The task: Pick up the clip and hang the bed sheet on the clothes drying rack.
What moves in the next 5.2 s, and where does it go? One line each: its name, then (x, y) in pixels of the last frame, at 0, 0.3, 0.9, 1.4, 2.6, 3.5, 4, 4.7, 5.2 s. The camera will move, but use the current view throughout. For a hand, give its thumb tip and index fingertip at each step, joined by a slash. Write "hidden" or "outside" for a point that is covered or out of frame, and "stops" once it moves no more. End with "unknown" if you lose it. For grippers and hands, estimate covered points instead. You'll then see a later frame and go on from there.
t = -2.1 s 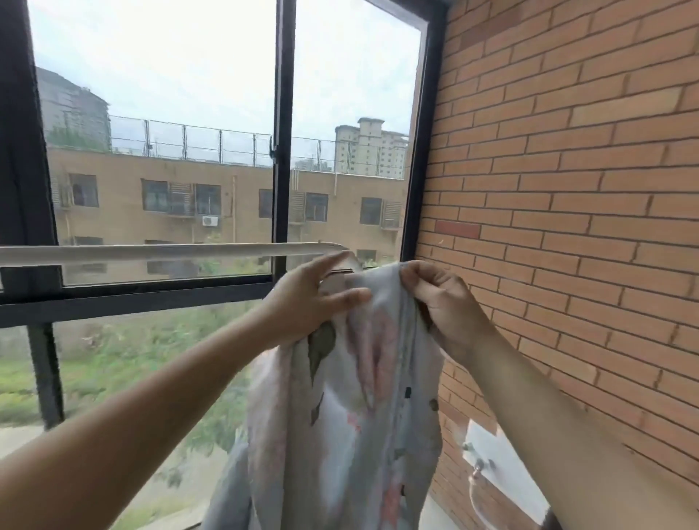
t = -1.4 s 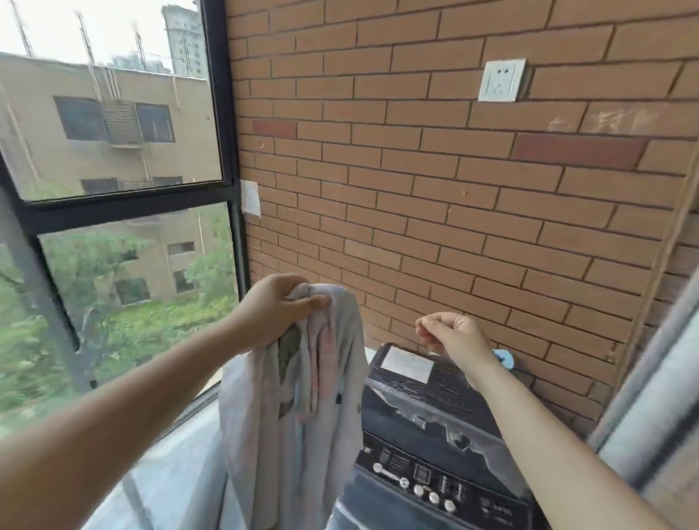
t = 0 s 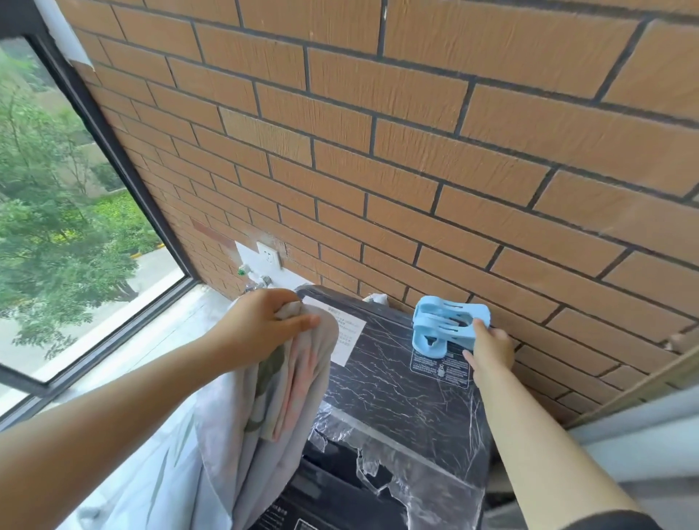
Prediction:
white floral bed sheet: (260, 410) (238, 438) outside hidden hidden hidden hidden hidden hidden
large light blue plastic clip: (450, 319) (453, 323) (138, 511) hidden hidden hidden hidden hidden hidden
left hand: (316, 308)/(282, 315) (288, 314)/(254, 322) outside unknown
right hand: (477, 320)/(474, 327) (484, 310)/(486, 324) (129, 395)/(142, 398) unknown

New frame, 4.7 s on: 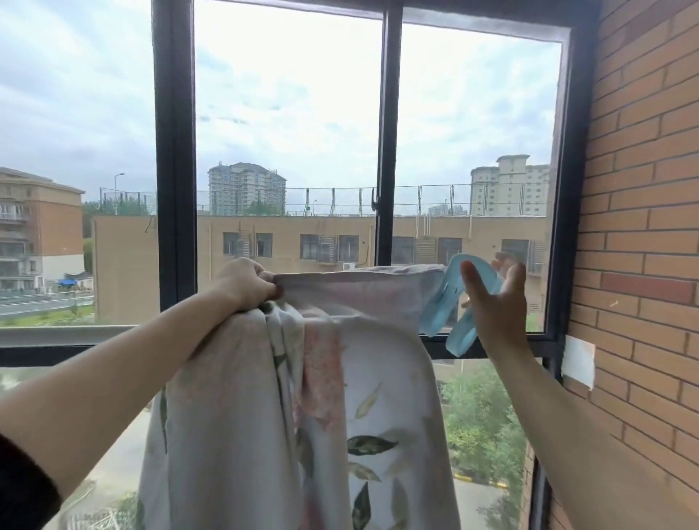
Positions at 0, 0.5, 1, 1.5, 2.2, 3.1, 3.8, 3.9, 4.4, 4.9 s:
white floral bed sheet: (306, 404) (308, 420) (306, 426) (304, 432) (287, 432) (285, 444) outside outside outside outside
large light blue plastic clip: (461, 303) (427, 282) (411, 277) (399, 288) (397, 290) (386, 305) (397, 304) stops
left hand: (276, 287)/(264, 297) (275, 299)/(270, 310) unknown
right hand: (458, 261)/(489, 254) (442, 240)/(442, 223) (417, 237)/(419, 212) (410, 252)/(408, 232) (403, 255)/(402, 236) (381, 271)/(429, 243) (285, 417)/(303, 386) (258, 444)/(280, 408) outside/(104, 430) (174, 327)/(162, 326)

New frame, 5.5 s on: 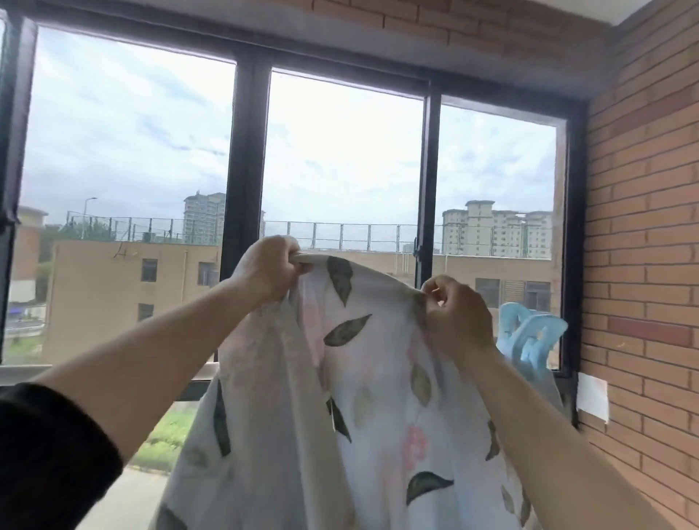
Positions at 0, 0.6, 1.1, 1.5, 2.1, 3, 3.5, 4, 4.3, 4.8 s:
white floral bed sheet: (355, 404) (357, 437) (343, 463) (356, 473) (380, 493) (351, 496) (339, 507) (290, 471) (268, 491) (194, 508)
left hand: (309, 265)/(290, 274) (291, 351)/(288, 356) (284, 327)/(260, 344) (252, 321)/(236, 329) (288, 495)/(273, 445) (216, 365)/(199, 402) (188, 406)/(214, 428) (146, 296)/(136, 294) (133, 344)/(132, 337) (40, 356)/(32, 342)
right hand: (424, 295)/(420, 297) (321, 355)/(321, 341) (294, 362)/(329, 377) (303, 360)/(342, 374) (304, 363)/(340, 377) (320, 361)/(353, 385) (315, 361)/(347, 380) (307, 361)/(333, 384) (236, 366)/(257, 352) (127, 364)/(191, 387)

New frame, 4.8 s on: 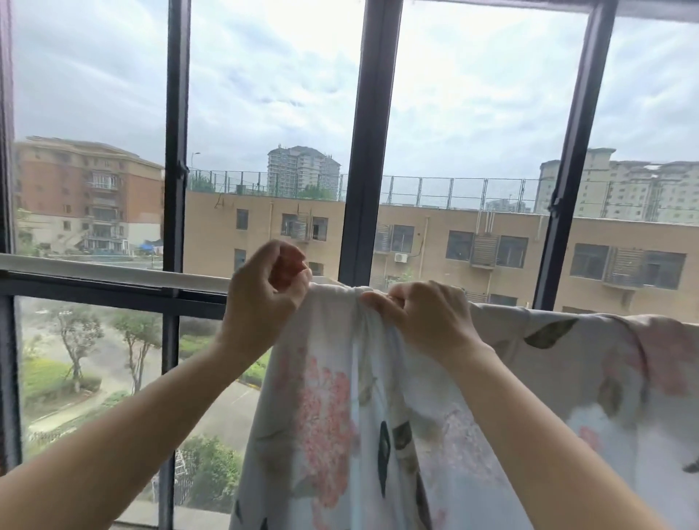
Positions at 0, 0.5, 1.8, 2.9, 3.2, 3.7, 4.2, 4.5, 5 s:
white floral bed sheet: (448, 415) (461, 415) (371, 385) (292, 403) (287, 406) (255, 401) (216, 389) (185, 387) (156, 392)
left hand: (307, 275)/(303, 263) (284, 338)/(315, 372) (249, 246)/(223, 266) (162, 327)/(166, 312) (133, 387)/(165, 398) (100, 205)/(72, 238) (144, 254)/(107, 262) (126, 256)/(111, 266) (32, 288)/(29, 269)
right hand: (368, 288)/(412, 315) (379, 290)/(416, 318) (381, 286)/(434, 310) (219, 273)/(265, 298) (222, 275)/(266, 296) (222, 273)/(273, 299) (193, 272)/(218, 273) (97, 256)/(146, 288) (113, 252)/(153, 290)

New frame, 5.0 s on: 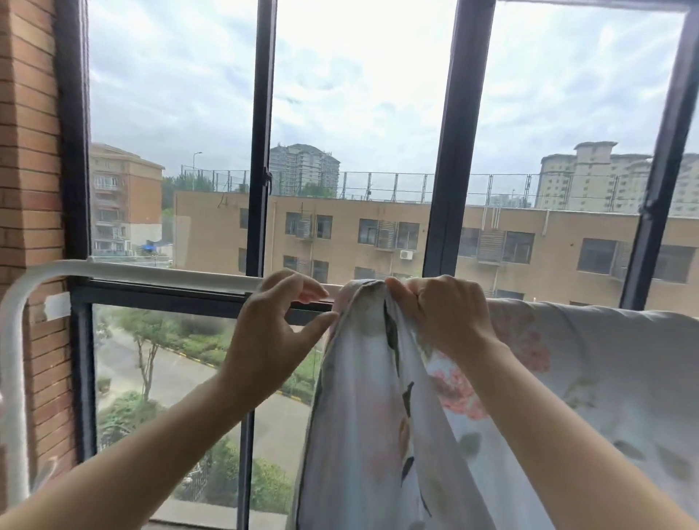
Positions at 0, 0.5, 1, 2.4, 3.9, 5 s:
white floral bed sheet: (491, 421) (494, 436) (440, 430) (337, 397) (183, 383) (146, 406)
left hand: (345, 317)/(328, 296) (336, 425)/(324, 439) (233, 273)/(209, 301) (193, 339)/(183, 326) (135, 263)/(125, 273) (33, 375)/outside
right hand: (388, 276)/(429, 314) (391, 278)/(423, 310) (401, 279)/(435, 314) (259, 257)/(283, 297) (142, 247)/(167, 283) (133, 245)/(166, 274)

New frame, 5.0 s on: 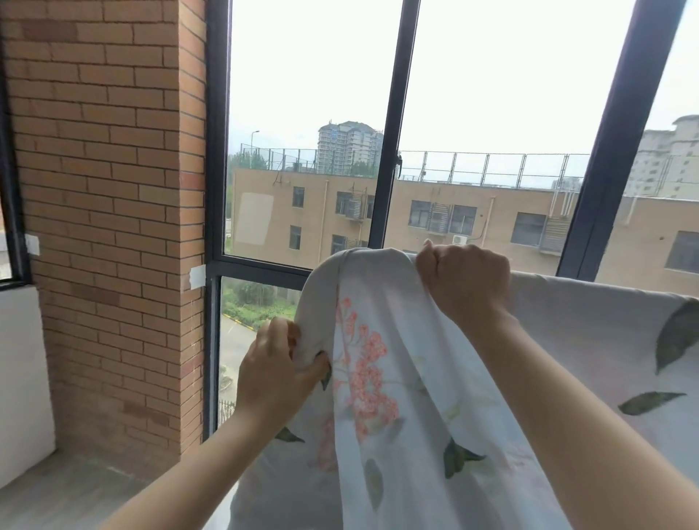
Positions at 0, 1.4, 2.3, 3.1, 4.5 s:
white floral bed sheet: (459, 399) (410, 398) (391, 381) (339, 369) (275, 335)
left hand: (331, 354)/(297, 337) (246, 203)/(229, 236) (302, 313)/(305, 333) (289, 256)/(313, 290) (323, 283)/(311, 286)
right hand: (429, 238)/(436, 267) (435, 240)/(442, 273) (424, 247)/(432, 288) (400, 241)/(406, 274) (306, 269)/(327, 260)

